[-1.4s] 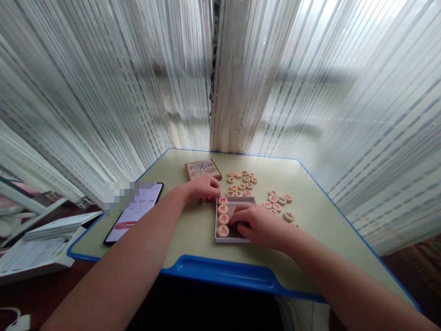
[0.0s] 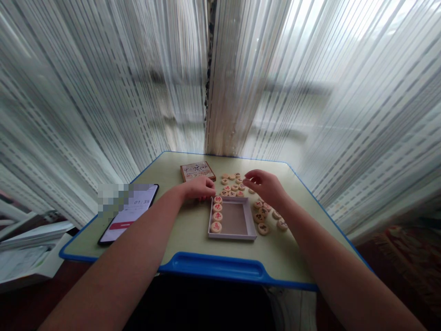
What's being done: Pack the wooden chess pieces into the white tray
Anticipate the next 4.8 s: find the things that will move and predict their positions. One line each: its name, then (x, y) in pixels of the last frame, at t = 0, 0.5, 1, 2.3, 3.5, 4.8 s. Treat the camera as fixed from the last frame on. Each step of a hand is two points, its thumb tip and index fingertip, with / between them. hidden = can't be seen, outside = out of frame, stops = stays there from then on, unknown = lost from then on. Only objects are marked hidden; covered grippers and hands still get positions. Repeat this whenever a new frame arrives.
round wooden chess piece with red character: (246, 182) (229, 207) (227, 204) stops
left hand: (214, 195)/(211, 196) (215, 195)/(212, 196) (215, 195)/(212, 197) (221, 182)/(219, 186) (218, 184)/(216, 188) (219, 190)/(218, 192)
right hand: (245, 181)/(244, 178) (230, 207)/(226, 207) (232, 207)/(224, 204) (234, 176)/(229, 170) (233, 175)/(227, 171) (249, 181)/(246, 180)

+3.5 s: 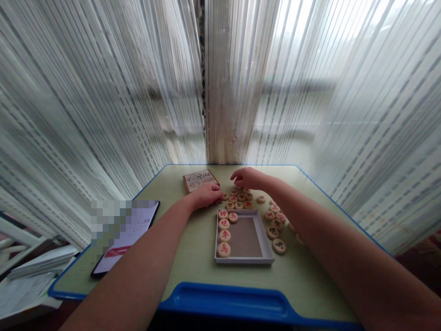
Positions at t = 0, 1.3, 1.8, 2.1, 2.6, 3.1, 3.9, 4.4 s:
round wooden chess piece with red character: hidden hidden hidden (264, 209) (260, 203) (246, 210) (242, 209) (243, 206)
left hand: (223, 196)/(221, 201) (223, 203)/(223, 205) (221, 208)/(225, 210) (221, 207)/(227, 210) stops
right hand: (238, 185)/(231, 181) (256, 191)/(252, 189) (272, 219)/(267, 215) (267, 214)/(261, 208) (261, 208)/(254, 201) (243, 218)/(237, 214) (243, 219)/(234, 209) (248, 212)/(239, 208)

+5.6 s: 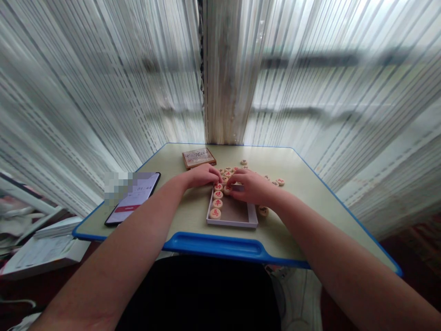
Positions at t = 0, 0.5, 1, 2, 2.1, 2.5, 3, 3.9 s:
right hand: (231, 192)/(227, 187) (230, 191)/(228, 187) (232, 192)/(227, 187) (247, 172)/(242, 169) (245, 172)/(240, 172) (248, 175)/(240, 174) (255, 173)/(244, 170) (255, 170)/(245, 169)

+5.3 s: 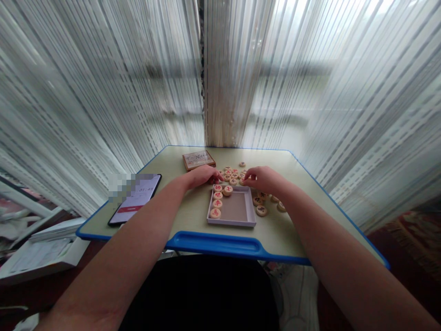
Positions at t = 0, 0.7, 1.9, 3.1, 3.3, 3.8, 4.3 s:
round wooden chess piece with red character: (246, 181) hidden hidden (236, 203) stops
right hand: (242, 181)/(245, 181) (268, 171)/(261, 169) (247, 175)/(242, 168) (241, 204)/(236, 204) (239, 201)/(234, 198) (248, 205)/(244, 202) (259, 175)/(255, 170)

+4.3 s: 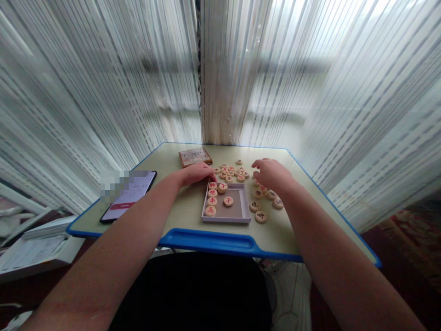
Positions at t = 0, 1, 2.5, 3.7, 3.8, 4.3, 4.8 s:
round wooden chess piece with red character: hidden (249, 178) (249, 177) (249, 178) (249, 178) (250, 178) (239, 177)
right hand: (255, 173)/(252, 168) (244, 180)/(241, 178) (245, 181)/(242, 179) (245, 181)/(242, 179) (245, 181)/(242, 180) (246, 181)/(244, 179) (236, 179)/(238, 175)

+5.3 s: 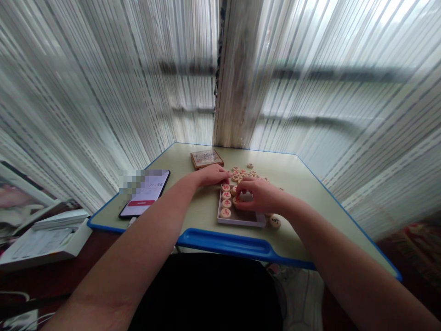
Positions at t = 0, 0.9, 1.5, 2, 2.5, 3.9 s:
round wooden chess piece with red character: (243, 203) (246, 202) (246, 204) (247, 203) (248, 200) (250, 195)
right hand: (237, 204)/(236, 197) (247, 206)/(246, 202) (249, 209)/(235, 206) (249, 208)/(234, 203) (249, 206)/(235, 202) (249, 200)/(241, 195)

